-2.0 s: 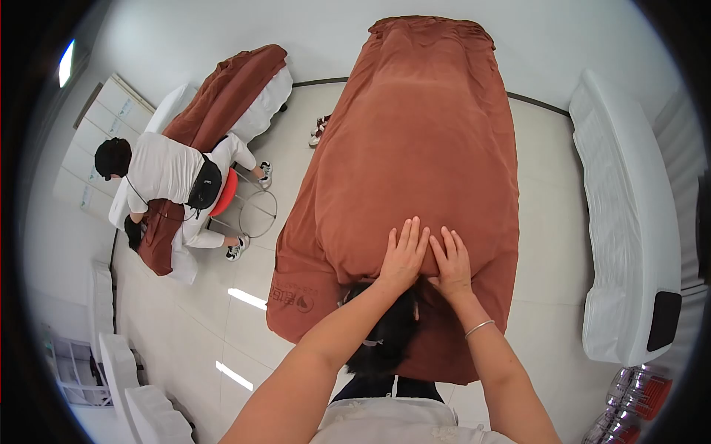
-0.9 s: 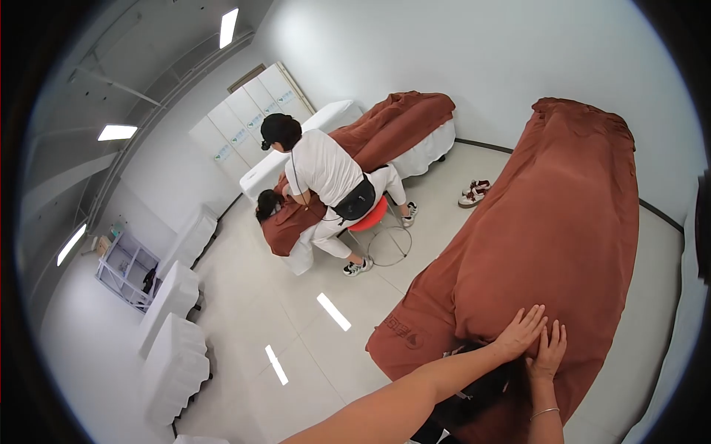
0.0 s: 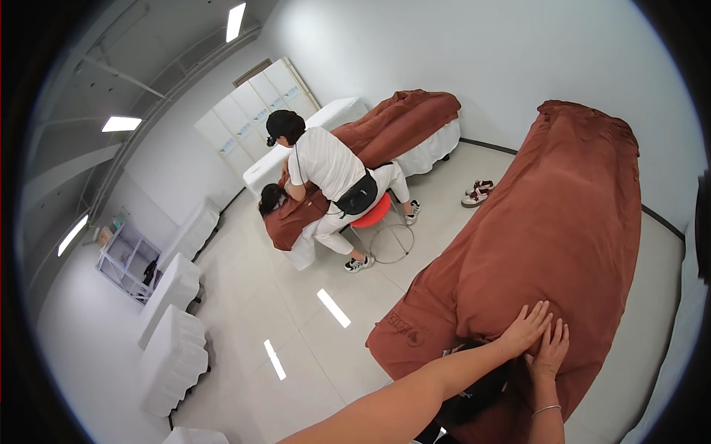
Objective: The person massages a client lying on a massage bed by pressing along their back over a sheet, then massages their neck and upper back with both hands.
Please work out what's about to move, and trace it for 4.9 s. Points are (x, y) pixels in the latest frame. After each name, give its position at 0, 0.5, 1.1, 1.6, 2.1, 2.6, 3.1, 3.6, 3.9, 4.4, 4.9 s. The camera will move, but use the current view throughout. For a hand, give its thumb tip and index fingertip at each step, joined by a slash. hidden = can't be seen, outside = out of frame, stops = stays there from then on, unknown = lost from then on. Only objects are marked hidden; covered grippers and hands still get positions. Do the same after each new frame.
left hand: (535, 336)/(550, 312) (540, 332)/(550, 310) (538, 335)/(549, 313) (542, 331)/(552, 309) (539, 331)/(551, 309) (538, 333)/(553, 309) (529, 351)/(544, 307) (529, 343)/(531, 301) (528, 343)/(530, 301) stops
right hand: (530, 355)/(550, 324) (531, 355)/(550, 323) (529, 353)/(550, 323) (531, 351)/(552, 320) (529, 354)/(553, 318) (530, 352)/(554, 320) (538, 344)/(571, 313) (537, 346)/(566, 315) (539, 342)/(568, 312) (538, 339)/(571, 312) (542, 341)/(574, 312)

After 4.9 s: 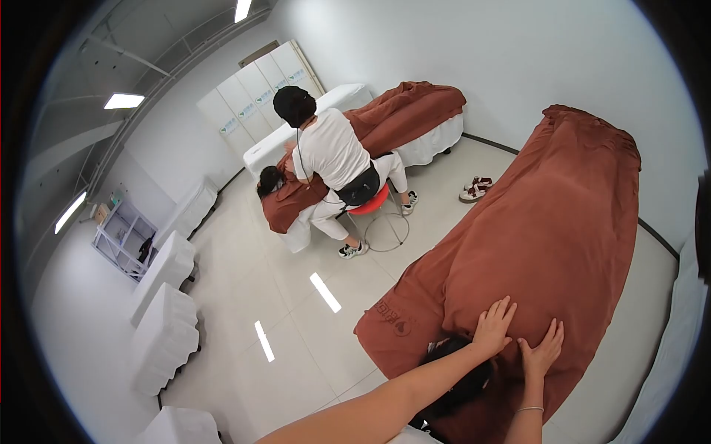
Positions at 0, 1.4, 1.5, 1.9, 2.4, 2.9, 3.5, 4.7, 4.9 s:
left hand: (509, 339)/(514, 302) (508, 340)/(517, 302) (508, 335)/(516, 302) (469, 320)/(485, 301) (470, 324)/(486, 294) (466, 320)/(478, 291) (470, 313)/(477, 291) stops
right hand: (523, 344)/(557, 320) (521, 332)/(556, 319) (524, 335)/(556, 322) (494, 330)/(517, 304) (480, 312)/(490, 293) (473, 311)/(481, 293) stops

